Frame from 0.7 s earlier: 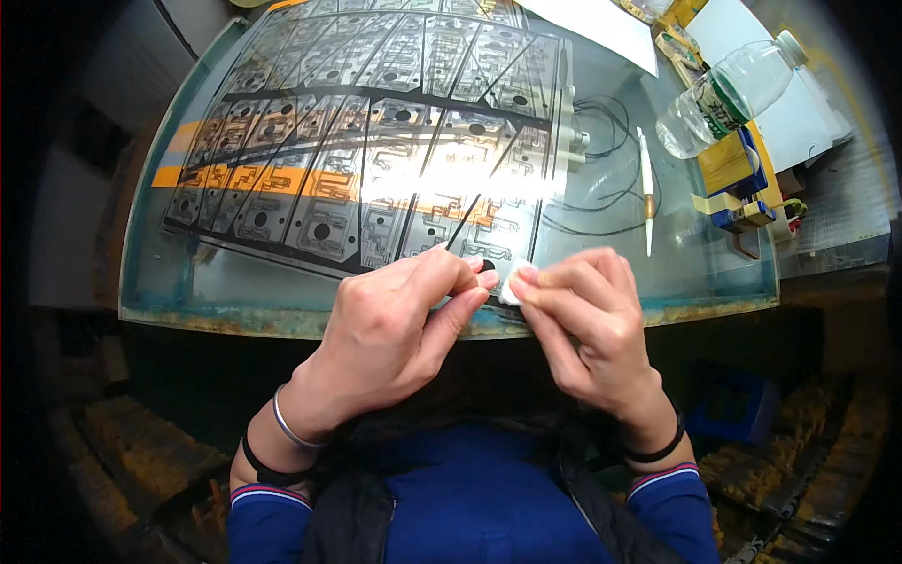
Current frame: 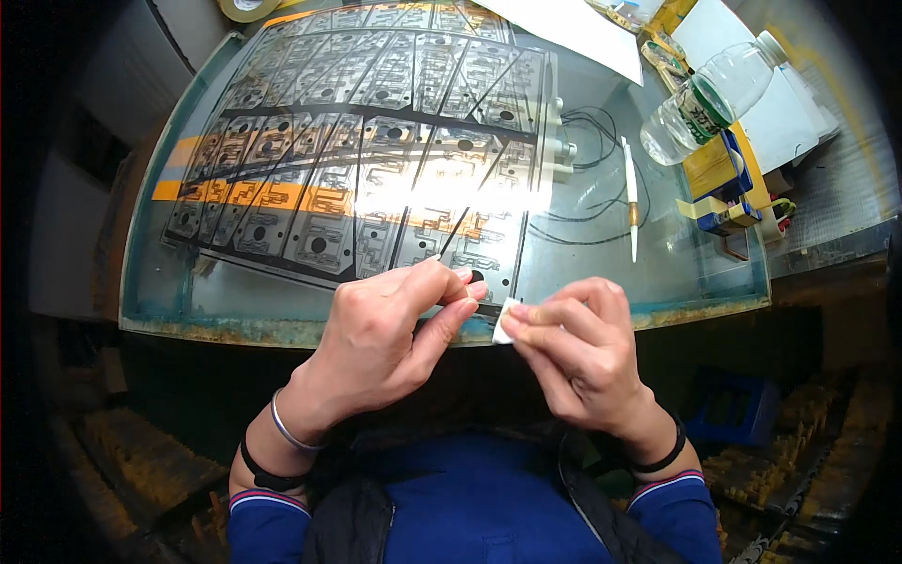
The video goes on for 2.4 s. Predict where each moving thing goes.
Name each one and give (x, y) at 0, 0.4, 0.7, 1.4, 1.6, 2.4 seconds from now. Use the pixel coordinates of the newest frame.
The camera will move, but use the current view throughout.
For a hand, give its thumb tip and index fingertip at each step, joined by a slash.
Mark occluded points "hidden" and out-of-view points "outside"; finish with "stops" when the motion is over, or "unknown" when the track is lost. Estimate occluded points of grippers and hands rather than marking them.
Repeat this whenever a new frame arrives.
small white wiping cloth: (505, 323) (517, 309) (514, 244) (525, 323) (490, 312) (518, 234)
right hand: (526, 336)/(518, 317) (532, 325)/(528, 307) (527, 267)/(527, 252) (545, 342)/(538, 323) (510, 337)/(500, 312) (530, 260)/(527, 247)

